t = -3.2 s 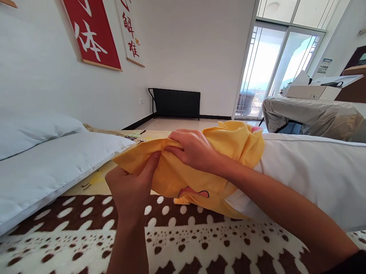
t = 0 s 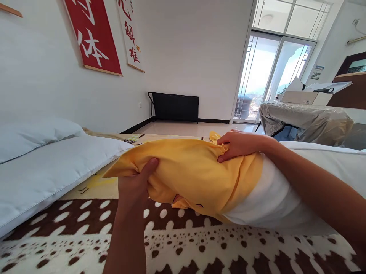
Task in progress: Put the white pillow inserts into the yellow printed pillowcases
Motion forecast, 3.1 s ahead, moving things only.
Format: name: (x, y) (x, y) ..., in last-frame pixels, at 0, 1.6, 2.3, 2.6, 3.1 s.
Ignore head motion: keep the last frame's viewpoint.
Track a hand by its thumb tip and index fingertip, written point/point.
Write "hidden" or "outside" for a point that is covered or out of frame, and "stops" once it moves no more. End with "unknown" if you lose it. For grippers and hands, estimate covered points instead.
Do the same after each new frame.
yellow printed pillowcase: (186, 174) (181, 168) (184, 161) (190, 161) (195, 158)
white pillow insert: (263, 190) (262, 180) (270, 186) (288, 186) (277, 166)
left hand: (156, 156)/(144, 151) (122, 148)/(128, 143) unknown
right hand: (217, 163)/(229, 153) (278, 127)/(271, 125) (272, 142)/(265, 143) (273, 154)/(267, 159) (252, 166)/(250, 168)

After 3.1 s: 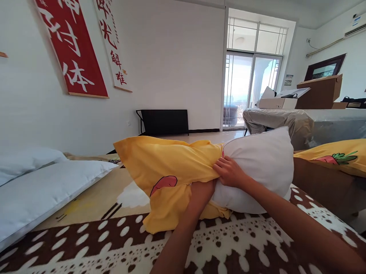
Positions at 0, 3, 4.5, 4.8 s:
yellow printed pillowcase: (169, 171) (200, 153) (190, 168) (190, 171)
white pillow insert: (240, 169) (190, 209) (200, 191) (200, 191)
left hand: (212, 179)/(213, 176) (163, 192)/(169, 189) (138, 187)/(145, 184) (157, 181)/(151, 192)
right hand: (219, 172)/(218, 174) (208, 166)/(209, 167) (228, 173)/(224, 178) (230, 192)/(225, 197)

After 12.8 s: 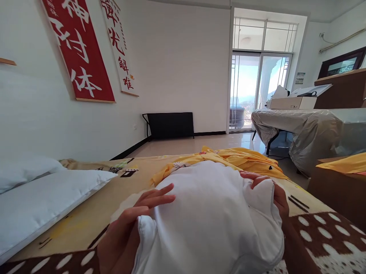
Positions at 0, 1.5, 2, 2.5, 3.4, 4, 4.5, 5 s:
white pillow insert: (206, 212) (200, 207) (190, 214) (191, 215) (189, 220) (189, 217) (189, 223) (200, 211)
left hand: (145, 221)/(151, 221) (188, 199)/(181, 218) (154, 196)/(147, 223) (153, 210)/(150, 232) outside unknown
right hand: (259, 191)/(252, 190) (205, 269)/(195, 273) outside unknown

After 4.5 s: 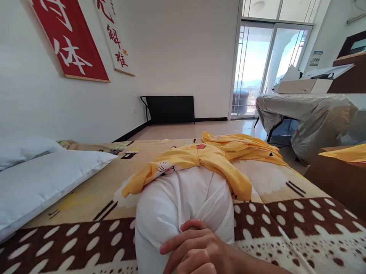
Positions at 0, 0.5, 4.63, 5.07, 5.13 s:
yellow printed pillowcase: (192, 158) (192, 158) (214, 162) (207, 166) (207, 166)
white pillow insert: (184, 204) (196, 194) hidden (199, 211) (197, 211)
right hand: outside (202, 250)/(205, 257) unknown

